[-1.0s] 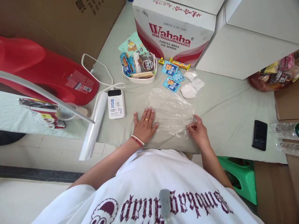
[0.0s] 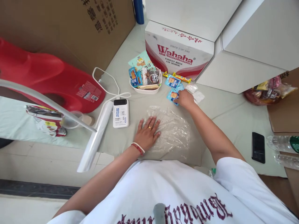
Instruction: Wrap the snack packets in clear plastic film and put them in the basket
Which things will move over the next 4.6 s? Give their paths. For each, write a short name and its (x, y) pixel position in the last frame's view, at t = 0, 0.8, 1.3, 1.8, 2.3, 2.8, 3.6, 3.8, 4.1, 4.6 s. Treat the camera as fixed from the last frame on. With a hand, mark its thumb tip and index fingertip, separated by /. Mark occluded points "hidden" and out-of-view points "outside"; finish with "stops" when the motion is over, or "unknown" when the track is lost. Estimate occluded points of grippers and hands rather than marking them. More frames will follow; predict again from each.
clear plastic film sheet: (169, 129) (164, 126) (163, 132) (165, 140) (165, 129) (169, 128) (166, 129) (169, 132) (170, 133) (173, 133)
bunch of blue snack packets: (174, 90) (178, 87) (178, 87) (164, 127) (166, 128) (166, 128) (165, 129) (164, 128) (164, 129) (170, 129)
left hand: (159, 132)/(160, 121) (160, 132)/(160, 121) (160, 129)/(158, 118) (150, 131)/(155, 121) (143, 140)/(147, 140) (147, 119)/(146, 113) (161, 128)/(163, 126) (151, 134)/(158, 132) (154, 125)/(150, 119) (167, 129)/(170, 126)
right hand: (174, 100)/(178, 96) (177, 87)/(182, 85) (181, 91)/(181, 88) (166, 129)/(162, 120) (180, 149)/(177, 149) (182, 115)/(180, 112) (169, 133)/(163, 128) (170, 136)/(160, 130) (169, 136)/(161, 133) (178, 132)/(174, 125)

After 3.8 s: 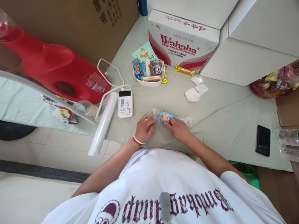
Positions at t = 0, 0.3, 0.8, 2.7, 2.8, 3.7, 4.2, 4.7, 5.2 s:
clear plastic film sheet: (170, 118) (171, 120) (174, 120) hidden hidden (288, 76) stops
bunch of blue snack packets: (166, 118) (166, 119) (172, 119) hidden hidden (288, 76) stops
white plastic bowl: (149, 76) (149, 76) (149, 76) (149, 76) (149, 76) (152, 76) (150, 76) (160, 79) (195, 53)
clear plastic film sheet: (192, 95) (192, 95) (192, 95) (192, 95) (192, 95) (203, 90) stops
folded plastic film piece: (202, 89) (202, 89) (202, 89) (202, 89) (202, 89) (219, 89) stops
folded plastic film piece: (197, 80) (197, 80) (197, 80) (197, 80) (197, 80) (209, 79) stops
blue snack packet: (137, 68) (137, 68) (137, 68) (137, 68) (137, 68) (137, 68) (137, 68) (162, 61) (191, 76)
left hand: (153, 124)/(160, 122) (156, 116)/(153, 110) (169, 120)/(172, 118) (147, 131)/(145, 132) (147, 131)/(145, 131) (154, 87)/(153, 77) (158, 117)/(160, 111) (145, 128)/(148, 127) (149, 126)/(152, 124)
right hand: (172, 127)/(162, 121) (171, 127)/(163, 124) (180, 123)/(176, 116) unknown

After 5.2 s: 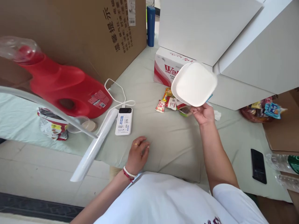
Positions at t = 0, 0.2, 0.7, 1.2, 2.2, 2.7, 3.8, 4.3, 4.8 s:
white plastic bowl: (194, 84) (252, 92) (235, 120) (226, 119) stops
clear plastic film sheet: (203, 115) (203, 115) (203, 115) (203, 115) (183, 134) (180, 137) (180, 145) (174, 145) (174, 143)
blue snack packet: (190, 101) (196, 105) stops
left hand: (146, 146)/(150, 144) (143, 146)/(146, 144) (147, 143)/(149, 141) (146, 143)/(149, 142) (170, 135)/(169, 135) (173, 135)/(173, 137) (169, 140)/(168, 141) (169, 142)/(169, 131) (165, 142)/(164, 142)
right hand: (201, 100)/(203, 101) (244, 116)/(242, 118) (230, 130)/(228, 128) (225, 132)/(225, 129) (186, 130)/(188, 130) (181, 134)/(181, 134) (192, 134)/(180, 134) (176, 144)/(175, 145) (181, 147)/(180, 144)

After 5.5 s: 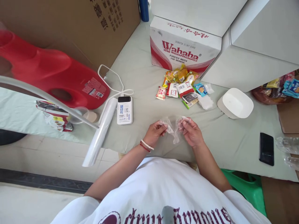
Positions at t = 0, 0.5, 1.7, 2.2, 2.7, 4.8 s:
clear plastic film sheet: (173, 129) (181, 125) (174, 130) (166, 127) (169, 131) (176, 124)
left hand: (168, 124)/(164, 128) (161, 129)/(155, 129) (167, 134)/(170, 135) (157, 135)/(161, 135) (165, 123)/(164, 124) (167, 136)/(164, 135)
right hand: (184, 122)/(183, 122) (200, 126)/(197, 124) (181, 129)/(182, 127) (169, 126)/(171, 126) (176, 130)/(177, 131) (189, 104)/(189, 106)

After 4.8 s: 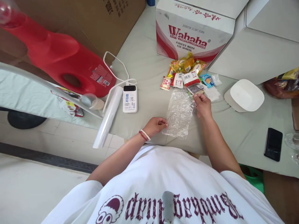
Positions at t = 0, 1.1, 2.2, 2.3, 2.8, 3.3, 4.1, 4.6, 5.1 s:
clear plastic film sheet: (180, 114) (178, 112) (182, 112) (180, 112) (181, 112) (177, 116) (173, 120) (179, 124) (176, 126)
left hand: (171, 125)/(167, 124) (177, 127)/(179, 125) (173, 120)/(170, 122) (171, 120)/(168, 122) (175, 112)/(171, 120) (172, 114)/(169, 120) (164, 122)/(161, 109) (161, 107)/(162, 112) (169, 112)/(171, 120)
right hand: (194, 95)/(194, 97) (183, 131)/(184, 132) (182, 123)/(181, 126) (181, 124)/(181, 127) (185, 124)/(183, 126) (179, 126)/(182, 118) (186, 113)/(186, 116) (200, 118)/(200, 122) (180, 118)/(181, 106)

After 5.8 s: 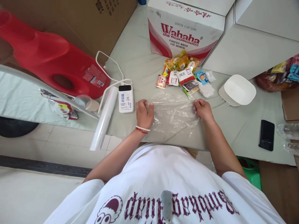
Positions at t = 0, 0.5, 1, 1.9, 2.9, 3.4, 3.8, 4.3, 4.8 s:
clear plastic film sheet: (174, 116) (169, 114) (173, 119) (177, 122) (175, 124) (177, 122) (177, 124) (176, 124) (175, 123)
dark brown snack packet: (191, 85) (191, 85) (191, 85) (189, 85) (167, 116) (170, 116) stops
green-edged wafer packet: (192, 91) (192, 91) (192, 91) (192, 91) (192, 91) (190, 94) (202, 83) (169, 117) (171, 120)
left hand: (152, 102)/(148, 102) (162, 131)/(161, 115) (151, 132)/(158, 123) (160, 126)/(161, 111) (160, 129)/(159, 110) (155, 130)/(155, 111) (155, 133)/(158, 115) (153, 133)/(157, 118) (151, 134)/(157, 122)
right hand: (192, 99)/(194, 103) (187, 125)/(195, 115) (206, 129)/(207, 126) (193, 88)/(188, 85) (172, 118)/(169, 110) (194, 97)/(187, 91) (199, 91)/(199, 77) (173, 123)/(169, 111) (175, 125)/(171, 113)

